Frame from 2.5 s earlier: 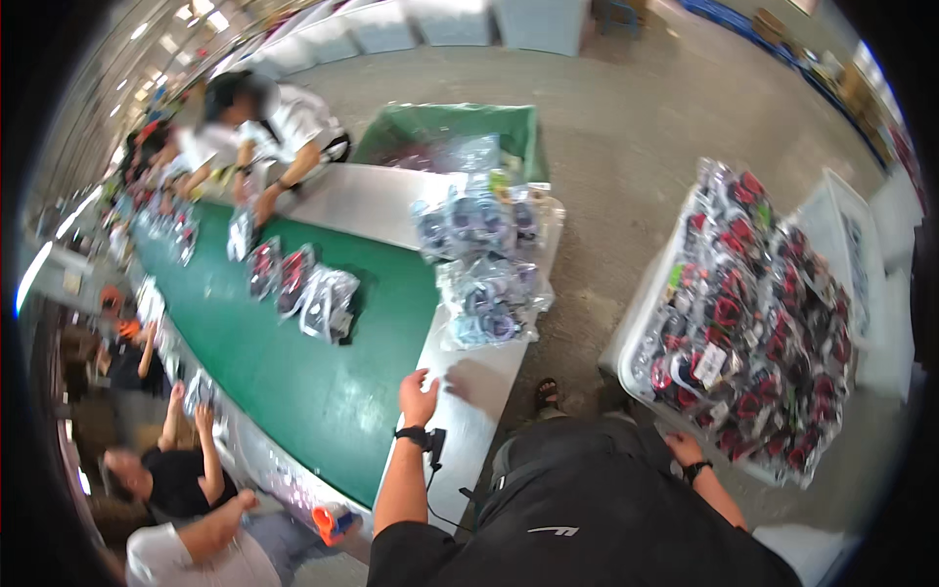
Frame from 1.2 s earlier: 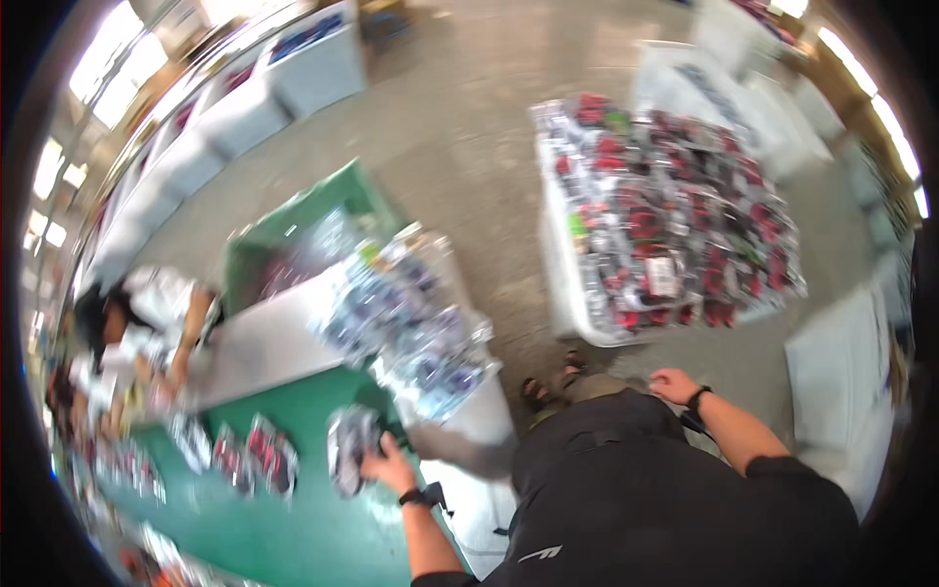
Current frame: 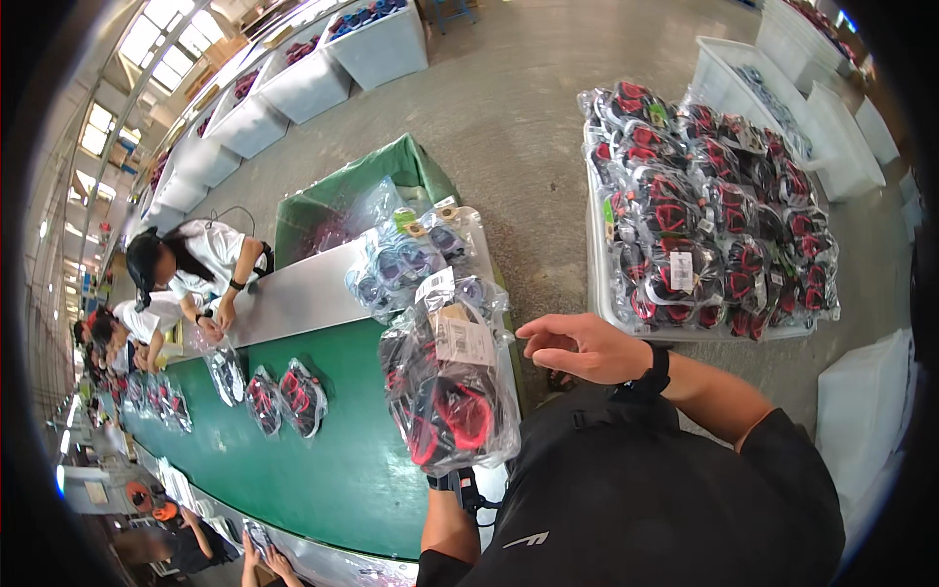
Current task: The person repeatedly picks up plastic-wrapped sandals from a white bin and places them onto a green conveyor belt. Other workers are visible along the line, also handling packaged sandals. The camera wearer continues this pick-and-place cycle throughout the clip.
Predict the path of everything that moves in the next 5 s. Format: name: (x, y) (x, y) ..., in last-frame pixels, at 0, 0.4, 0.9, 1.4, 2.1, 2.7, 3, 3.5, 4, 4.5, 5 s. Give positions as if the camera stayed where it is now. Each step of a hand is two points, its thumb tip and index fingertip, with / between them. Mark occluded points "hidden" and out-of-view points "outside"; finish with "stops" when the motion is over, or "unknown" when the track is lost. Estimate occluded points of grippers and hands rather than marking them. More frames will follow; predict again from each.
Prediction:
bagged black and red sandals: (448, 389) (507, 361) (634, 301) (774, 221) stops
bagged black and red sandals: (302, 396) (302, 396) (302, 396) (302, 396) (302, 396) (302, 396) (302, 396) (314, 400) (326, 397) (397, 432) (442, 395)
left hand: (407, 407)/(428, 378) (431, 380)/(440, 359) (557, 300)/(589, 296) (631, 282)/(641, 286) (516, 393)/(521, 387) (413, 400)/(420, 400) (374, 410)/(382, 412) (340, 391)/(340, 421) (350, 404)/(358, 413) (414, 434)/(418, 424) (447, 430)/(417, 402)
right hand: (543, 356)/(527, 337) (587, 332)/(558, 316) (670, 316)/(646, 296) (799, 226)/(783, 216) (759, 220)/(746, 216) (667, 282)/(656, 273) (645, 297)/(637, 288) (644, 313)/(638, 301) (627, 306)/(620, 295) (561, 303)/(550, 295) (522, 332)/(505, 330)

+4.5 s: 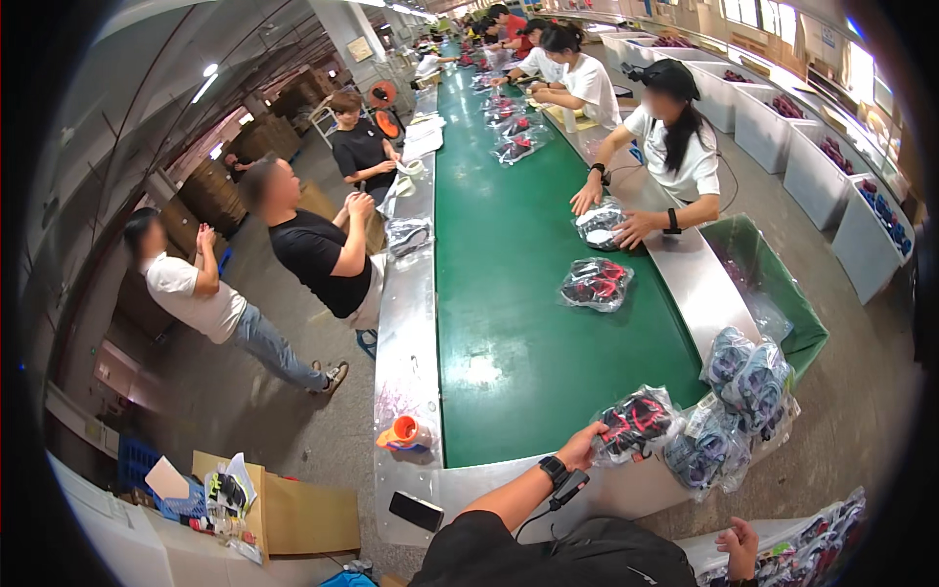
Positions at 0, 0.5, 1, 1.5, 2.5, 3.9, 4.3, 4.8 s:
bagged black and red sandals: (634, 426) (708, 484) (749, 578) hidden hidden hidden hidden hidden
bagged black and red sandals: (596, 283) (596, 283) (596, 283) (596, 283) (596, 283) (610, 312) (648, 372) (705, 491)
left hand: (607, 426)/(615, 427) (656, 481)/(669, 443) (707, 542)/(735, 505) outside/(754, 586) (659, 520)/(656, 508) (604, 312)/(581, 311) (621, 373)/(634, 372) (694, 471)/(703, 470)
right hand: (728, 534)/(731, 522) (737, 522)/(732, 506) outside/(758, 571) unknown

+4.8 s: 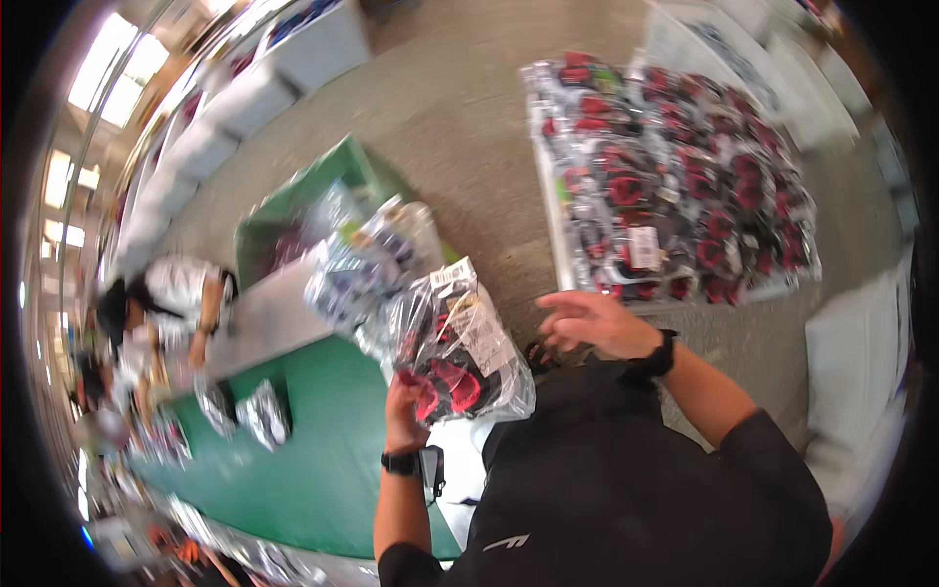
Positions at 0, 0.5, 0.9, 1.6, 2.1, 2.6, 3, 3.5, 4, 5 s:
bagged black and red sandals: (452, 352) (738, 282) (779, 250) (758, 237) stops
bagged black and red sandals: (266, 414) (266, 414) (266, 414) (266, 414) (266, 414) (266, 414) (266, 414) (353, 511) (374, 505) (423, 517)
bagged black and red sandals with green tag: (216, 406) (216, 406) (216, 406) (216, 406) (216, 406) (216, 406) (216, 406) (216, 406) (216, 406) (360, 383)
left hand: (415, 389)/(419, 369) (610, 316)/(603, 285) (598, 310)/(591, 292) (579, 339)/(567, 327) (541, 379)/(532, 372) (474, 398)/(470, 392) (380, 451)/(371, 454) (391, 504)/(351, 511) (390, 534)/(385, 513) (487, 513)/(476, 529)
right hand: (561, 329)/(545, 303) (715, 299)/(702, 272) (766, 270)/(772, 270) (732, 251)/(750, 269) (718, 326)/(715, 325) (694, 333)/(690, 334) (659, 306)/(657, 304) (580, 309)/(573, 300) (359, 383)/(355, 376) (338, 407)/(319, 395)

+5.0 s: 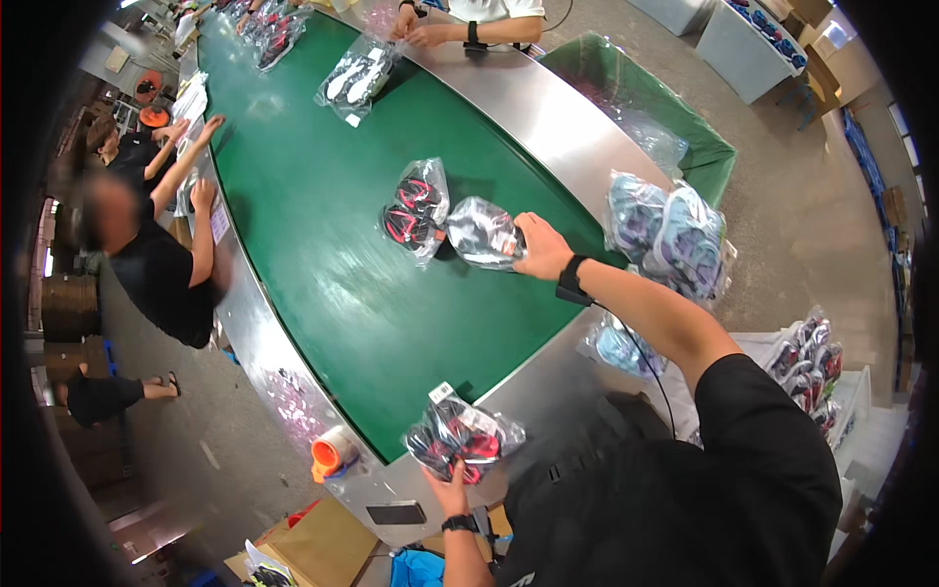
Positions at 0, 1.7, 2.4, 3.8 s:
bagged black and red sandals: (462, 437) (543, 437) (713, 485) (826, 478)
bagged black and red sandals with green tag: (486, 233) (674, 442) (805, 529) (821, 541)
left hand: (463, 464)/(425, 454) (530, 466)/(507, 427) (686, 506)/(688, 471) (831, 469)/(834, 459)
right hand: (517, 262)/(518, 232) (640, 438)/(654, 396) (761, 529)/(772, 499) (814, 543)/(812, 540)

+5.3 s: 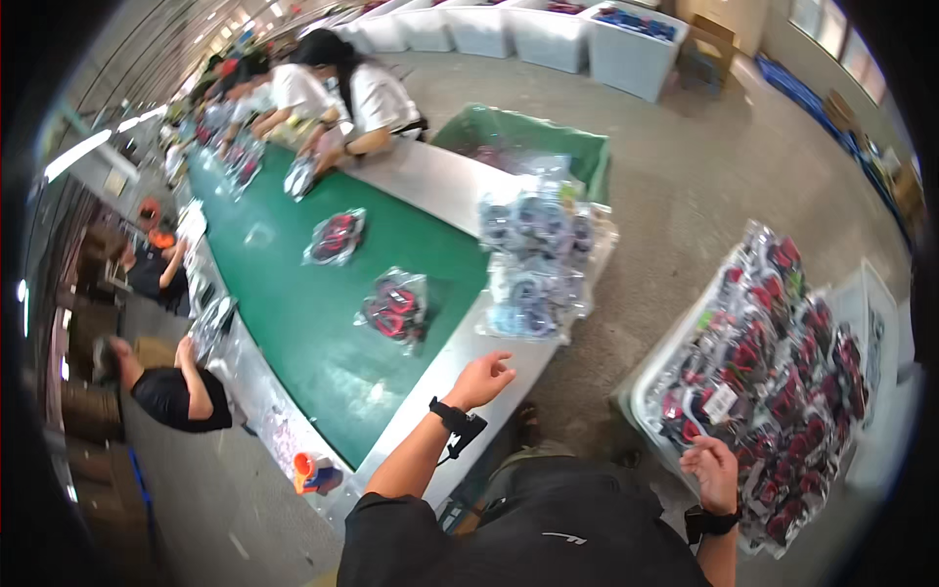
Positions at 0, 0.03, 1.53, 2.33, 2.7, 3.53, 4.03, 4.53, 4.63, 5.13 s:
bagged black and red sandals: (393, 308) (393, 308) (417, 309) (489, 344) (509, 350) (751, 383) (849, 331) (833, 319) stops
left hand: (527, 375)/(524, 358) (506, 374)/(501, 356) (420, 340)/(423, 336) (444, 389)/(459, 348) (424, 370)/(467, 349) (698, 350)/(725, 363) (700, 381)/(702, 374) (526, 414)/(522, 408) (528, 419)/(524, 411) (459, 374)/(451, 369)
right hand: (720, 455)/(714, 444) (700, 453)/(695, 440) (605, 437)/(608, 424) (561, 362)/(561, 334) (592, 370)/(575, 338) (703, 454)/(745, 395) (835, 362)/(852, 340) (805, 345)/(818, 329) (805, 352)/(813, 336) (730, 407)/(730, 386)

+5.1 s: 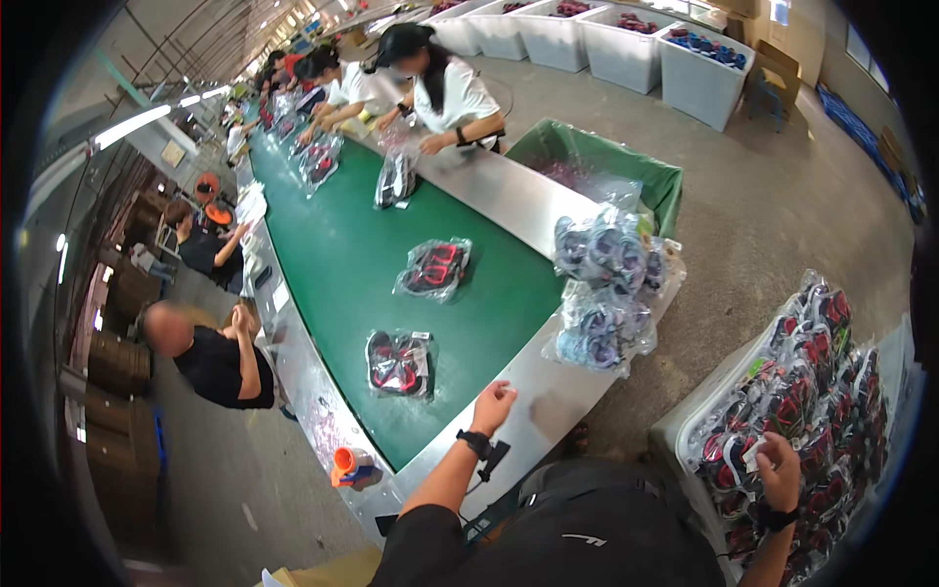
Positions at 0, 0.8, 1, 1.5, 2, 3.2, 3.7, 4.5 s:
bagged black and red sandals: (399, 364) (396, 365) (397, 365) (410, 369) (471, 348) (782, 404) (872, 328) (824, 301)
left hand: (514, 392)/(506, 385) (406, 372)/(378, 364) (415, 371)/(382, 364) (426, 373)/(402, 376) (460, 363)/(482, 355) (704, 384)/(711, 388) (630, 393)/(629, 384) (530, 401)/(525, 394)
right hand: (763, 458)/(767, 438) (683, 455)/(685, 438) (676, 452)/(676, 434) (666, 449)/(667, 428) (647, 451)/(652, 427) (718, 423)/(736, 394) (847, 352)/(868, 335) (752, 440)/(760, 418)

